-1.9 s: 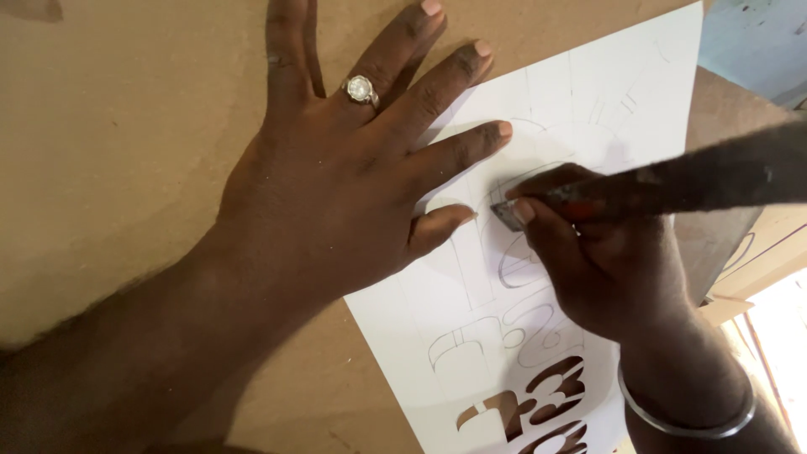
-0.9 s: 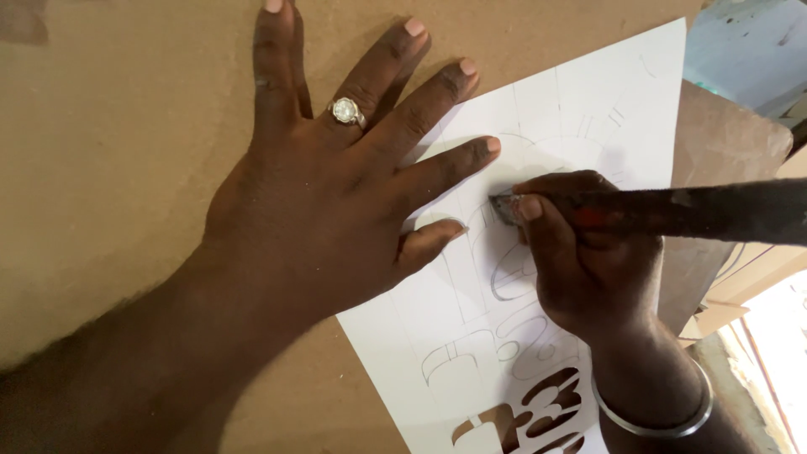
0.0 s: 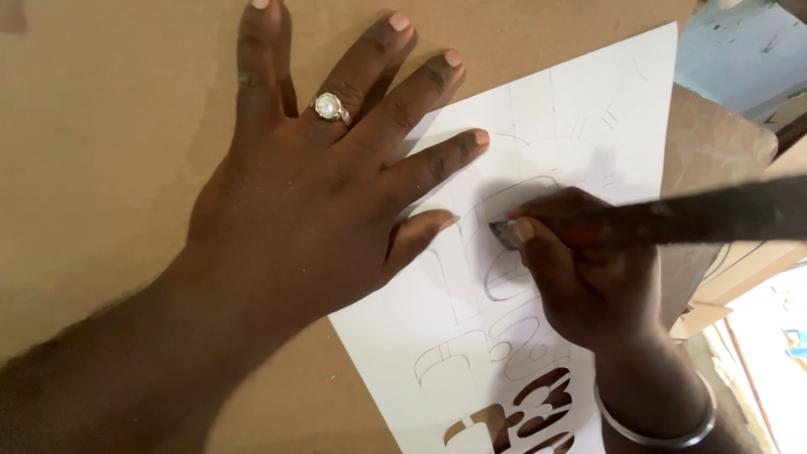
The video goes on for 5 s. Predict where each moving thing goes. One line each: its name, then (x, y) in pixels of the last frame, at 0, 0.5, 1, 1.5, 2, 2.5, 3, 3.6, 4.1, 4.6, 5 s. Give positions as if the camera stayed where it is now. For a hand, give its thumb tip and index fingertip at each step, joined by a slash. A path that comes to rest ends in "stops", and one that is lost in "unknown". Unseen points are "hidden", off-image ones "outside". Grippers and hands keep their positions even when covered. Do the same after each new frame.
flat metal cutting knife with orange mark: (668, 219) (624, 261) (621, 259) (617, 236) (625, 260) (618, 252) (622, 237) (684, 293) outside outside outside
left hand: (446, 225)/(470, 135) (436, 176)/(460, 109) (437, 182)/(469, 115) (440, 184)/(469, 105) (432, 188)/(464, 111) (435, 185)/(467, 107) (436, 189)/(467, 107) (461, 214)/(474, 105) (481, 216)/(501, 112) (482, 222)/(508, 111) (475, 227)/(516, 108)
right hand: (520, 233)/(521, 225) (470, 232)/(465, 222) (467, 227)/(464, 224) (464, 239)/(456, 234) (480, 242)/(481, 236) (481, 220)/(476, 218) (478, 241)/(471, 237) (548, 243)/(544, 237) (699, 136)/(671, 143) (699, 128)/(674, 130) (696, 125)/(674, 126)

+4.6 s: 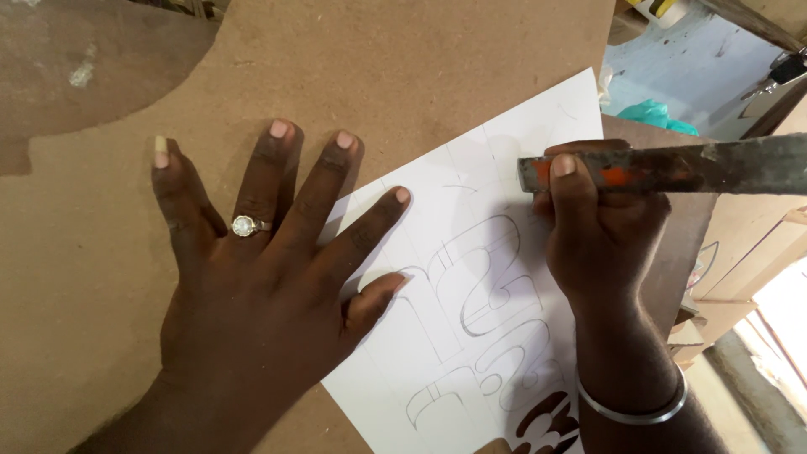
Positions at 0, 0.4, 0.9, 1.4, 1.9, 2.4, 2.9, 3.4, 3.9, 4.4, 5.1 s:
flat metal cutting knife with orange mark: (668, 170) (665, 163) (668, 138) (671, 163) (670, 165) (668, 134) (718, 219) (719, 250) (710, 204) (719, 180) (621, 240)
white paper stencil sheet with lettering: (520, 375) (520, 375) (520, 375) (520, 375) (520, 375) (520, 375) (520, 375) (520, 375) (520, 375) (526, 356) (493, 414)
left hand: (405, 288)/(398, 195) (401, 293)/(403, 192) (403, 292)/(393, 197) (403, 291)/(390, 201) (405, 290)/(391, 201) (400, 294)/(379, 205) (392, 285)/(385, 194) (388, 276)/(371, 184) (362, 267)/(338, 176) (352, 274)/(324, 191) (370, 357)/(363, 273)
right hand: (568, 158)/(554, 163) (563, 157)/(552, 160) (563, 159)/(550, 173) (553, 175)/(541, 180) (570, 162)/(558, 170) (564, 164)/(551, 176) (626, 194)/(614, 201) (639, 238)/(612, 223) (628, 207)/(599, 198) (635, 191)/(601, 194) (572, 250)/(553, 253)

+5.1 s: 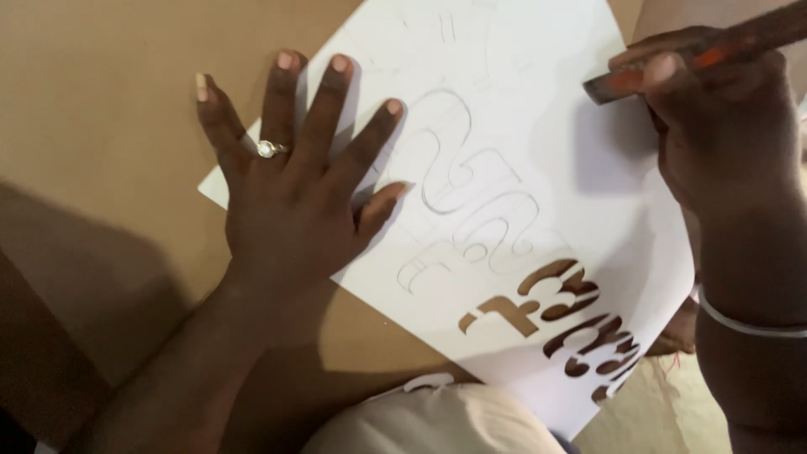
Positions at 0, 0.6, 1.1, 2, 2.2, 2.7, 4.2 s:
flat metal cutting knife with orange mark: (731, 47) outside (751, 154) (526, 78) (519, 80) (493, 56) (497, 48)
white paper stencil sheet with lettering: (530, 252) (554, 203) (567, 168) (539, 154) stops
left hand: (404, 187)/(394, 102) (414, 167)/(369, 72) (423, 191)/(366, 56) (402, 209)/(384, 23) (402, 209)/(381, 28) (404, 204)/(381, 30) (407, 206)/(384, 35)
right hand: (655, 67)/(629, 76) (746, 139)/(720, 139) (623, 154)/(619, 123) (439, 108)/(438, 108) (437, 111)/(436, 113) (430, 111)/(439, 123) (445, 120)/(466, 135)

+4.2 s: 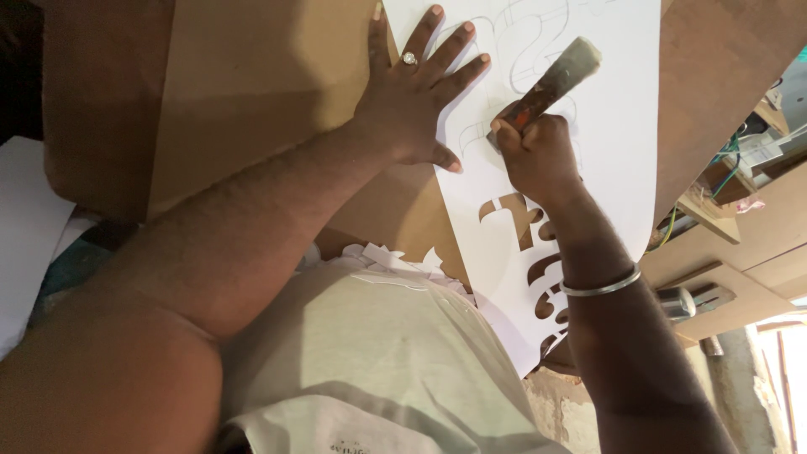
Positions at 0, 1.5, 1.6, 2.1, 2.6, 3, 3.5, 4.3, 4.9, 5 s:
flat metal cutting knife with orange mark: (545, 92) (716, 257) (730, 251) outside (780, 137) (596, 101) (585, 100) (570, 100) (591, 118) (591, 115)
white paper stencil sheet with lettering: (555, 166) (553, 175) (559, 172) (593, 160) (550, 156) (542, 158) stops
left hand: (454, 173)/(484, 57) (463, 158)/(489, 127) (461, 162)/(487, 127) (462, 174)/(475, 123) (477, 150)/(506, 83) (480, 150)/(494, 68) stops
right hand: (496, 126)/(504, 142) (664, 257)/(650, 260) (678, 250)/(661, 256) (786, 226)/(773, 225) (689, 119)/(692, 117) (535, 87)/(529, 91) (529, 89)/(518, 96) (509, 107)/(501, 141) (533, 107)/(519, 117) (532, 102)/(518, 118)

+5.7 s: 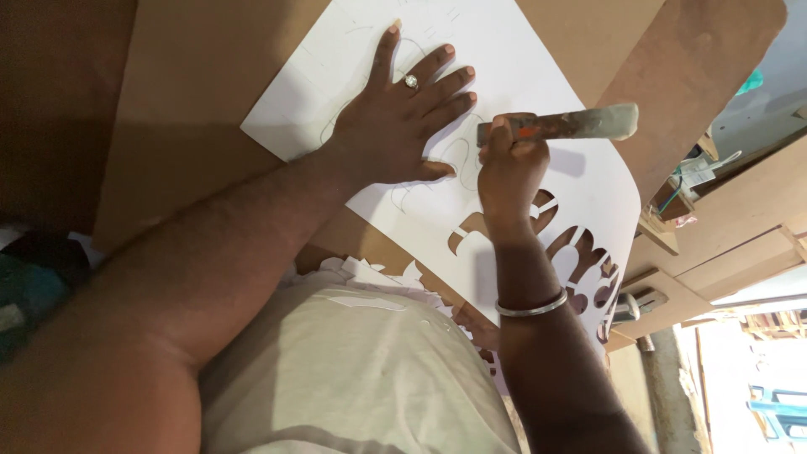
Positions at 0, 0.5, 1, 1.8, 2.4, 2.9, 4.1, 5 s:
flat metal cutting knife with orange mark: (557, 126) (546, 129) (556, 192) (552, 184) (537, 185) (544, 200) (551, 190) (538, 193)
left hand: (450, 178)/(466, 97) (450, 177)/(469, 93) (450, 177)/(476, 115) (450, 177)/(472, 115) (448, 178)/(470, 116) (450, 177)/(474, 113) (449, 179)/(472, 120) (449, 179)/(472, 120)
right hand: (500, 122)/(487, 139) (489, 132)/(481, 140) (507, 170)/(503, 171) (501, 169)/(484, 183) (484, 178)/(477, 181) (495, 184)/(513, 181) (500, 177)/(490, 181) (487, 189)/(478, 194)

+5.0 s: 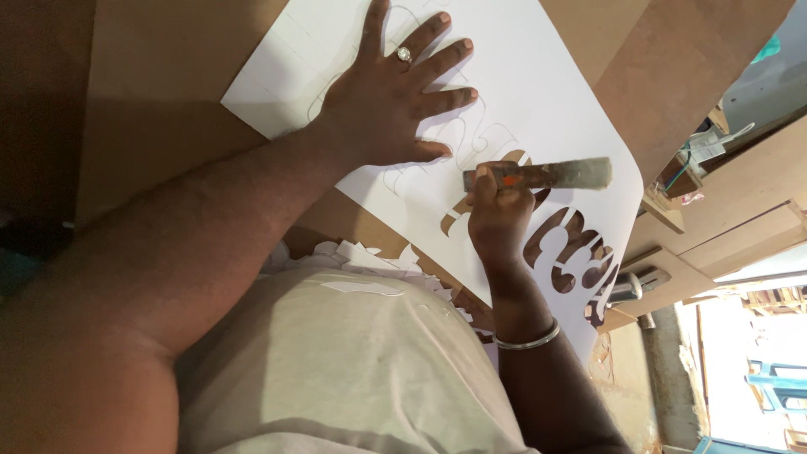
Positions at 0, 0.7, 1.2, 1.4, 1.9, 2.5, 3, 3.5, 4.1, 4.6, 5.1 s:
flat metal cutting knife with orange mark: (537, 175) (547, 204) (530, 211) (521, 218) (514, 250) (540, 217) (558, 118) (553, 115) (540, 102) (545, 102) (549, 109)
white paper stencil sheet with lettering: (504, 163) (504, 163) (504, 163) (504, 163) (504, 163) (504, 189) stops
left hand: (444, 161)/(467, 99) (438, 176)/(464, 132) (422, 201)/(449, 152) (430, 184)/(454, 139) (414, 127)/(439, 73) (410, 133)/(425, 77) (427, 134)/(440, 79) (436, 144)/(452, 88) (438, 149)/(453, 92) (435, 146)/(451, 91) (430, 147)/(447, 89)
right hand: (483, 172)/(474, 177) (498, 186)/(498, 180) (482, 196)/(480, 191) (476, 198)/(473, 193) (475, 218)/(473, 210) (490, 194)/(482, 201) (504, 118)/(508, 119) (499, 114)/(502, 118) (497, 117)/(500, 131) (501, 117)/(504, 122) (503, 121)/(502, 123)

